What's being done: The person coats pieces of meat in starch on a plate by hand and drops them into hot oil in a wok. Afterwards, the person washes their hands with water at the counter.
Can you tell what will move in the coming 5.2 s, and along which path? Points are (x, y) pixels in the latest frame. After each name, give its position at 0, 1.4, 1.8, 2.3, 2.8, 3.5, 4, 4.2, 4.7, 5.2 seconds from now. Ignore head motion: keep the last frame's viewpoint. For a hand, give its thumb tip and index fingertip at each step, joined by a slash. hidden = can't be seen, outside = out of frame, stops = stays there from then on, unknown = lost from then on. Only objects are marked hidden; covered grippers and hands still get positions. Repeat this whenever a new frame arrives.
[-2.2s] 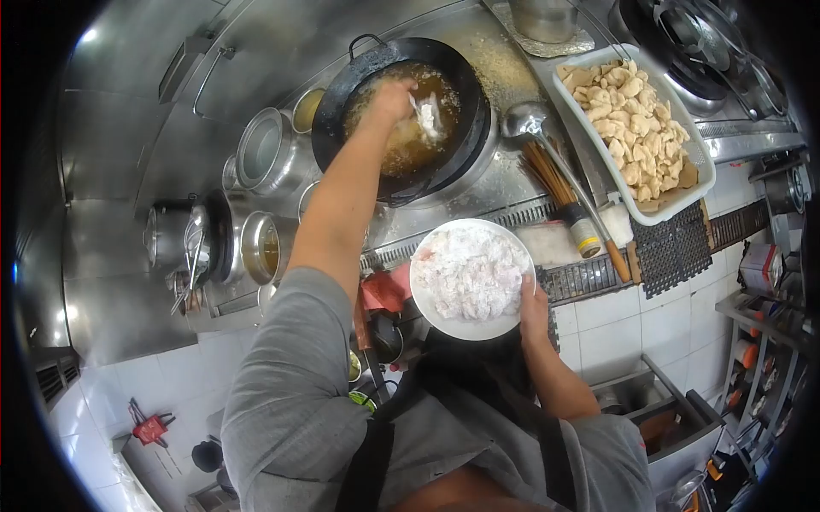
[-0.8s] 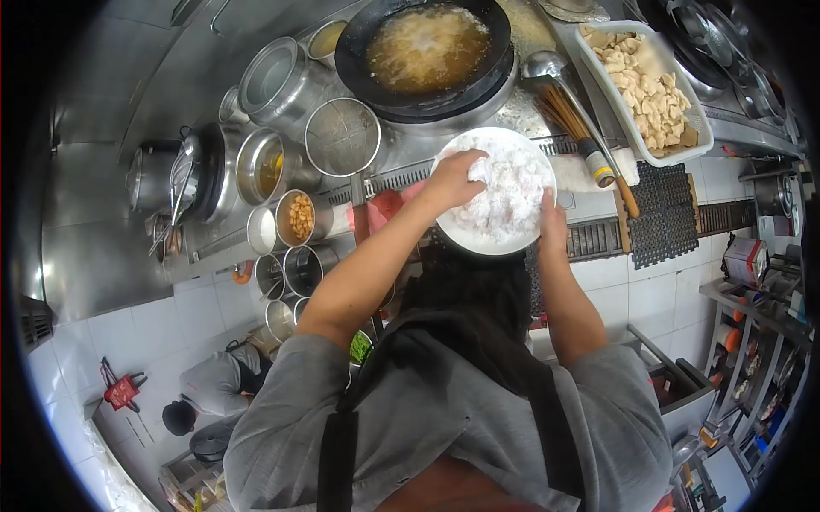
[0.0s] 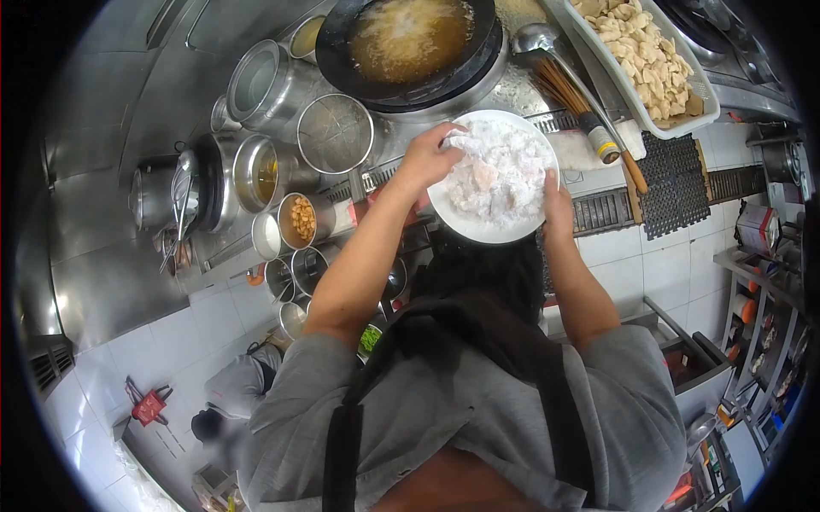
starch-coated meat pieces: (456, 142) (375, 69) hidden hidden hidden hidden hidden hidden hidden hidden
starch-coated meat pieces: hidden hidden hidden hidden hidden hidden (479, 152) (467, 144) (426, 38) outside
left hand: (458, 153)/(465, 133) (366, 68)/(369, 60) outside (453, 159)/(469, 134) (471, 169)/(473, 146) (476, 151)/(474, 122) (478, 164)/(478, 138) (474, 160)/(466, 133) (432, 41)/(430, 25) outside

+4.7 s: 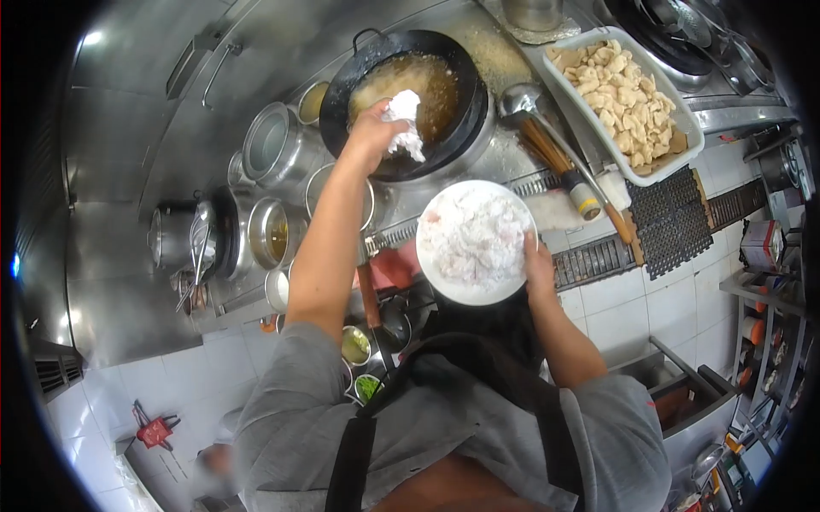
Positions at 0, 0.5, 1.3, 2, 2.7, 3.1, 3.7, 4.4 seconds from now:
starch-coated meat pieces: (405, 123) (413, 66) hidden hidden hidden hidden hidden hidden
starch-coated meat pieces: hidden hidden hidden hidden (453, 204) (463, 216) (462, 209) (371, 125)
left hand: (410, 127)/(409, 109) (404, 62)/(397, 49) (436, 234)/(437, 215) (461, 238)/(463, 196) (456, 216)/(458, 198) (458, 222)/(455, 202) (451, 221)/(464, 197) (378, 124)/(371, 112)

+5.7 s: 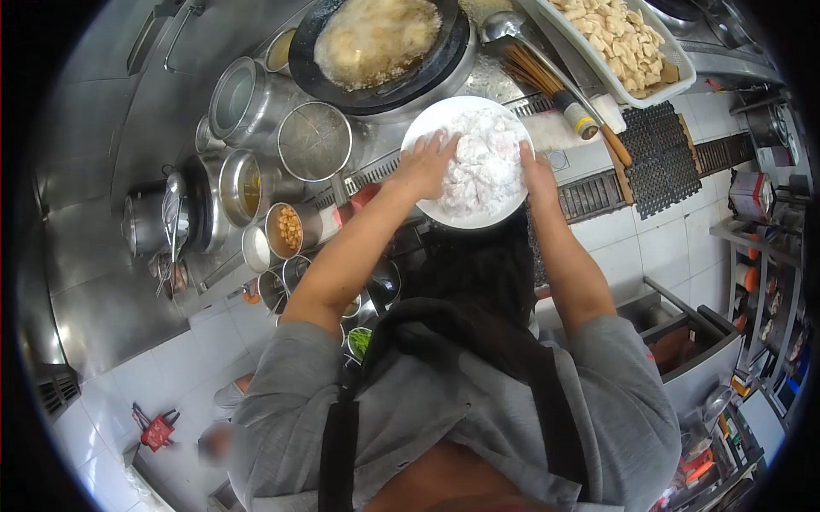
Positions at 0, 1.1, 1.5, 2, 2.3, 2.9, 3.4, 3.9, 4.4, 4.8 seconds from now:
starch-coated meat pieces: hidden (443, 155) (433, 153) (437, 135) (421, 130) (430, 135) (377, 58) (380, 4) hidden hidden
left hand: (436, 185)/(454, 137) (441, 166)/(442, 142) (423, 163)/(431, 134) (437, 144)/(433, 123) (425, 138)/(426, 122) (435, 146)/(434, 126) (377, 64)/(375, 50) (386, 5)/outside outside (422, 172)/(440, 145)

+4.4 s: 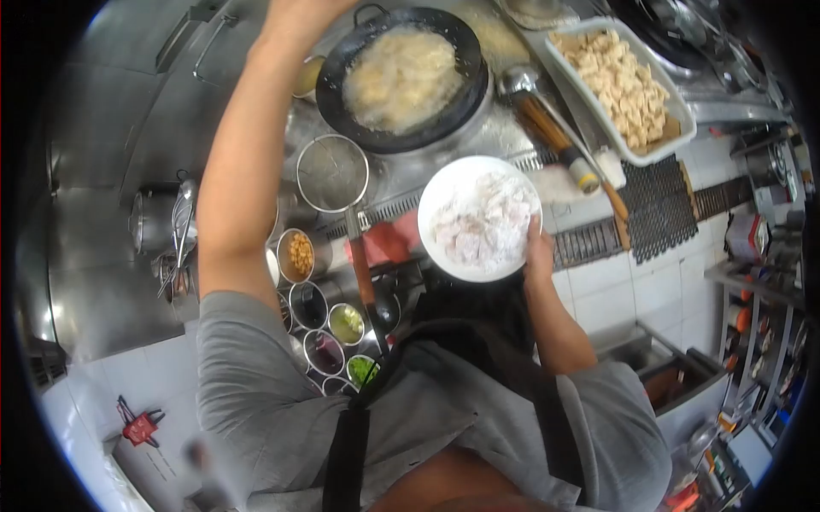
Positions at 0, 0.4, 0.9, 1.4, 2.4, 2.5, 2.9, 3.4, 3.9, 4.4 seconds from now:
left hand: outside (434, 219)/(453, 194) (451, 198)/(455, 175) (443, 201)/(452, 166) (439, 200)/(447, 189) (446, 191)/(451, 182) (438, 179)/(437, 173) (450, 188)/(461, 166) (449, 187)/(456, 178) (459, 217)/(470, 195)

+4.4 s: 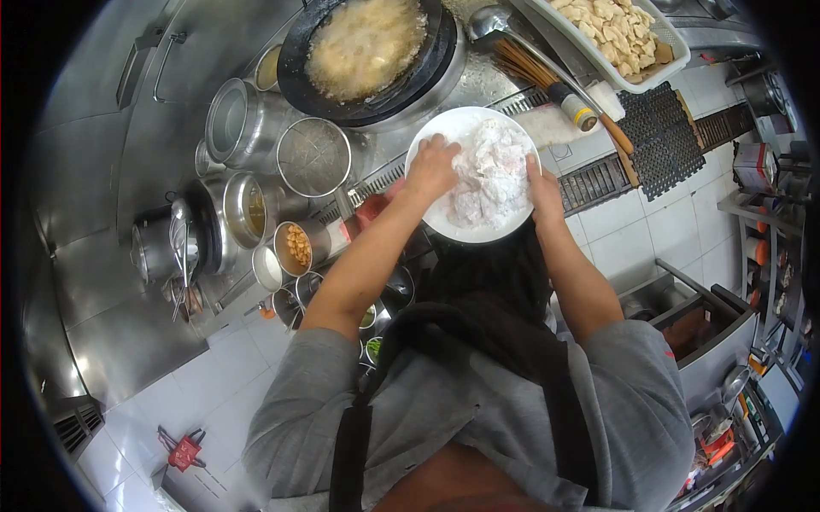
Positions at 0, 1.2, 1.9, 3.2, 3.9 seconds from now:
starch-coated meat pieces: hidden (428, 154) (344, 83) hidden hidden
starch-coated meat pieces: hidden hidden hidden (464, 171) (414, 133)
left hand: (451, 177)/(459, 151) (428, 164)/(425, 140) (346, 87)/(346, 71) (457, 189)/(460, 153) (412, 137)/(415, 119)

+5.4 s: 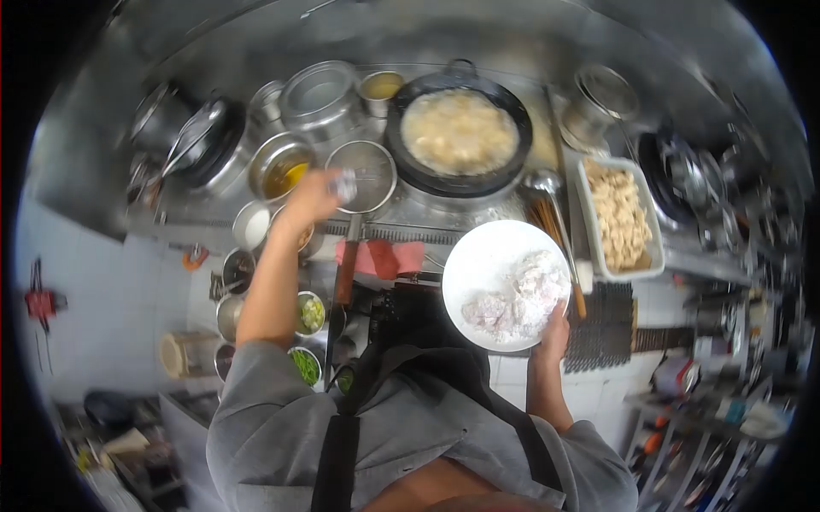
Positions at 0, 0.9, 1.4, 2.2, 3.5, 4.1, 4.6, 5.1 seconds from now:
white plate of starch and meat: (506, 285) (387, 482) outside outside hidden hidden hidden hidden
left hand: (348, 192)/(349, 174) outside outside (407, 392)/(390, 376) (244, 154)/(240, 149) (273, 120)/(272, 123) (263, 113)/(269, 111) (243, 131)/(243, 131)
right hand: (562, 302)/(547, 297) (359, 438)/(364, 439) outside/(389, 506) (526, 286)/(526, 283) (317, 89)/(319, 83) (318, 91)/(320, 89) (306, 103)/(310, 104) (337, 154)/(334, 152)

